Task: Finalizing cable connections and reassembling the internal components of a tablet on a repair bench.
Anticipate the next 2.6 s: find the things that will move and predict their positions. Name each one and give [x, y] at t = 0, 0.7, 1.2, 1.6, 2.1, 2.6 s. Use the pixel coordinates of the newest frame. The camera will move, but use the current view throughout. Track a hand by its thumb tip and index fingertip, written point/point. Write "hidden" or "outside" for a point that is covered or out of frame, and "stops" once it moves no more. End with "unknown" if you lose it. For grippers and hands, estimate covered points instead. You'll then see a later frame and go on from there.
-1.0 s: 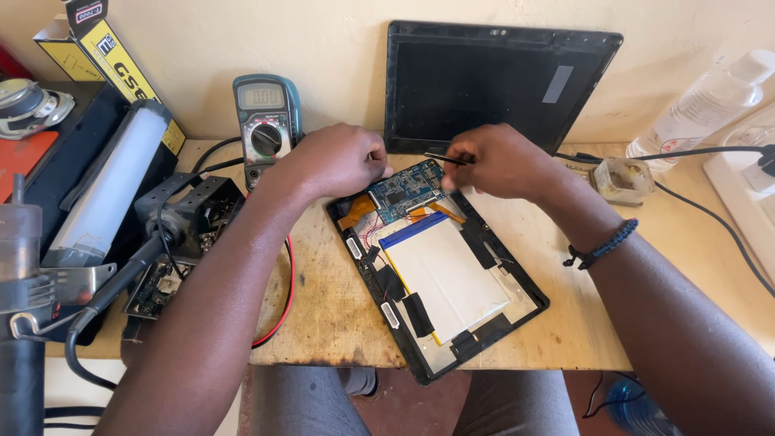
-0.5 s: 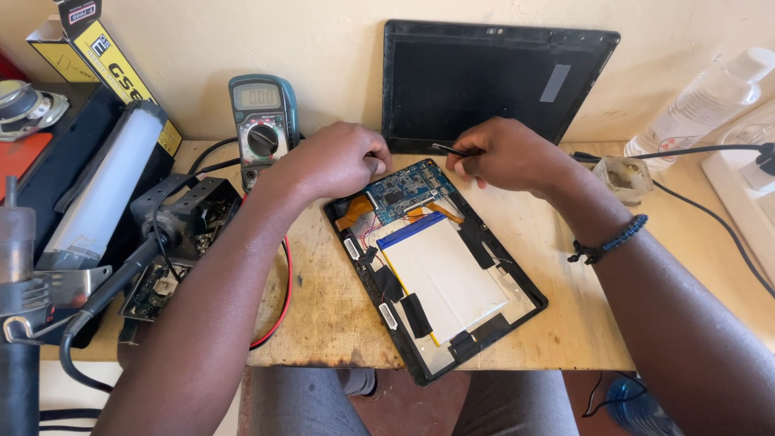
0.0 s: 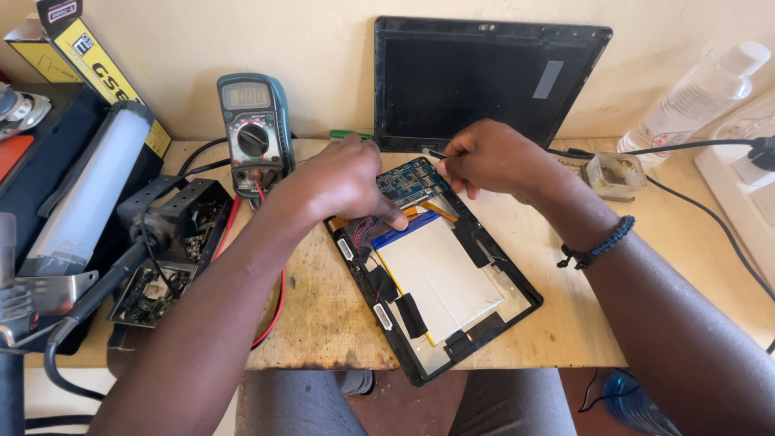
opened tablet with exposed battery and circuit board: [430, 268] [432, 273] [432, 283] [428, 284] [430, 285] [438, 220]
metal tweezers: [448, 157] [444, 161] [441, 165] [453, 163] [442, 164] [486, 149]
left hand: [406, 221]/[374, 175] [407, 224]/[374, 205] [407, 236]/[372, 198] [407, 234]/[375, 200] [401, 228]/[363, 188] [397, 210]/[351, 158]
right hand: [452, 166]/[438, 174] [442, 174]/[435, 178] [429, 175]/[431, 176] [428, 171]/[433, 178] [427, 176]/[427, 180] [464, 180]/[487, 180]

